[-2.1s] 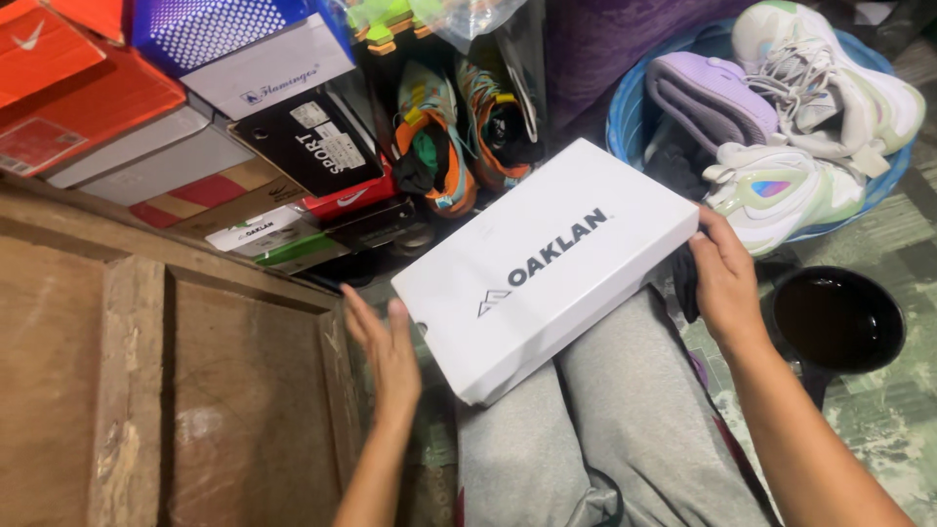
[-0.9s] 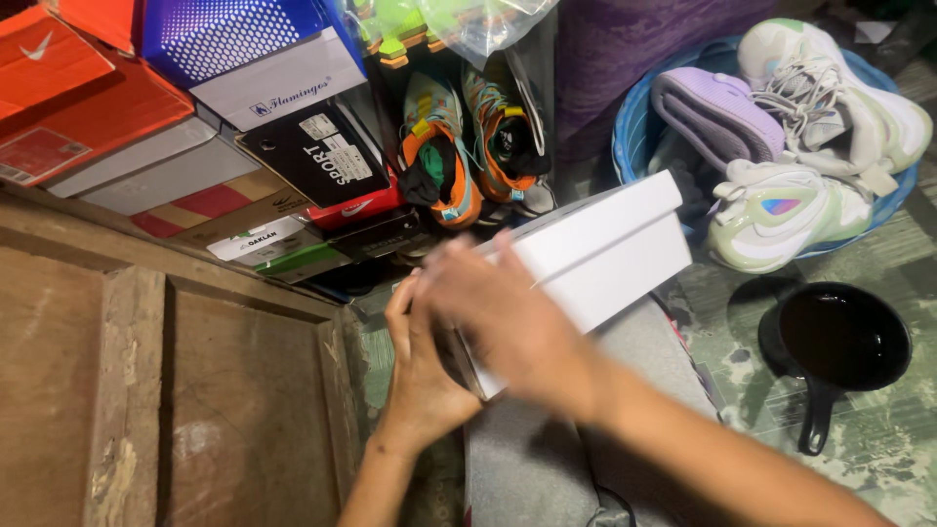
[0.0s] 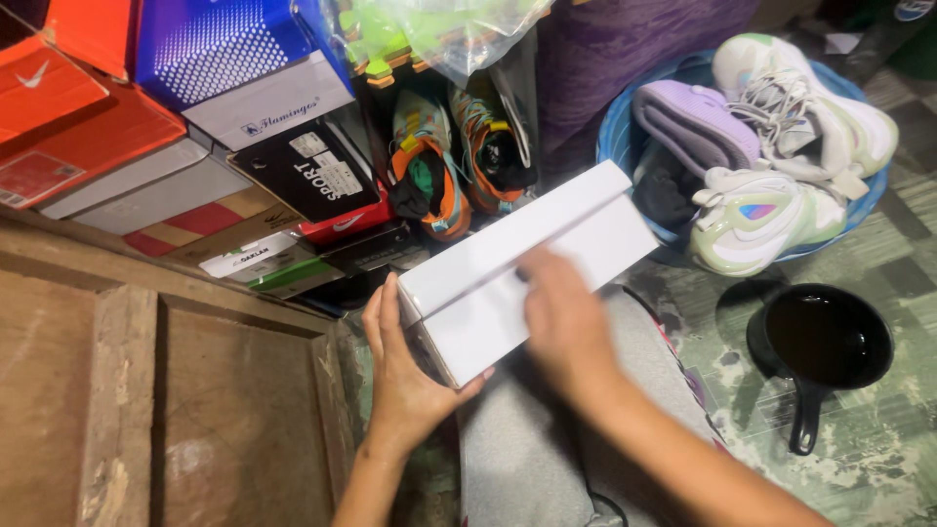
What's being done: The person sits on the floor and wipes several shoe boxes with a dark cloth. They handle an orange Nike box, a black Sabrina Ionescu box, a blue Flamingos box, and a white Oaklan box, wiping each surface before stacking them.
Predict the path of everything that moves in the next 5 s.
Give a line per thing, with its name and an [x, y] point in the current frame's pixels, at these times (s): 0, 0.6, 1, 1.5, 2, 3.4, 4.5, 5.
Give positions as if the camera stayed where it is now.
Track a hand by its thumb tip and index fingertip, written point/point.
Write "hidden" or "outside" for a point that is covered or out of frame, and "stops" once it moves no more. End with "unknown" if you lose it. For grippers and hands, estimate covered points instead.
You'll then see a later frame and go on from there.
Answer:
white Oaklan shoe box: [527, 272] [504, 271] [497, 276] [463, 309] [456, 320] [459, 323] [497, 264] [422, 70]
dark wiping cloth: [524, 274] [544, 254] [682, 234] [592, 231] [601, 260] [505, 232] [661, 316] [574, 186]
left hand: [488, 373]/[381, 278] [475, 377]/[360, 295] [457, 388]/[334, 302] [401, 421]/[297, 331] [567, 378]/[514, 216] [337, 370]/[384, 340] [365, 437]/[279, 402] [357, 196]/[241, 198]
right hand: [538, 288]/[527, 260] [569, 263]/[539, 229] [695, 206]/[675, 194] [562, 242]/[551, 196] [572, 274]/[563, 219] [518, 250]/[495, 199] [627, 232]/[589, 226] [558, 93]/[527, 101]

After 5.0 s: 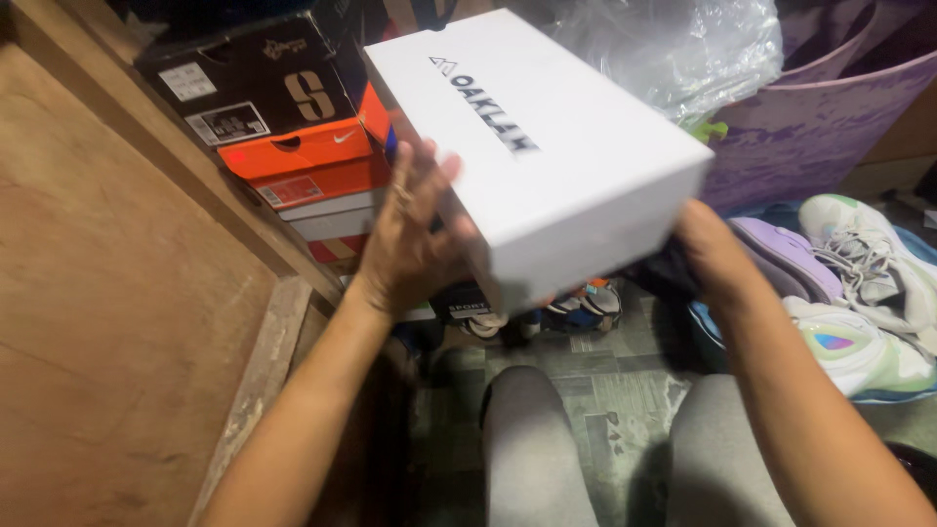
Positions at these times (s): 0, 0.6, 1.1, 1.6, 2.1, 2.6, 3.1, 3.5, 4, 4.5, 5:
white Oaklan shoe box: [534, 158] [434, 79] [419, 55] [417, 51] [414, 97] stops
dark wiping cloth: [663, 272] hidden hidden hidden [608, 258] [652, 308] [771, 379] [900, 494] outside outside hidden
left hand: [502, 239]/[472, 219] [392, 168]/[364, 99] [451, 130]/[437, 63] [443, 123]/[434, 67] [569, 269]/[549, 230] [610, 318]/[613, 311] [684, 361]/[680, 339] [722, 372]/[721, 350] [700, 362]/[700, 341] [616, 321]/[588, 284] [566, 318]/[533, 278]
right hand: [665, 199]/[634, 200] [489, 117]/[500, 95] [466, 103]/[477, 78] [507, 138]/[510, 124] [627, 246]/[603, 243] [638, 324]/[641, 303] [739, 373]/[727, 364] [876, 489]/[898, 498] [864, 525]/outside [678, 346]/[689, 329] [583, 302]/[605, 266]

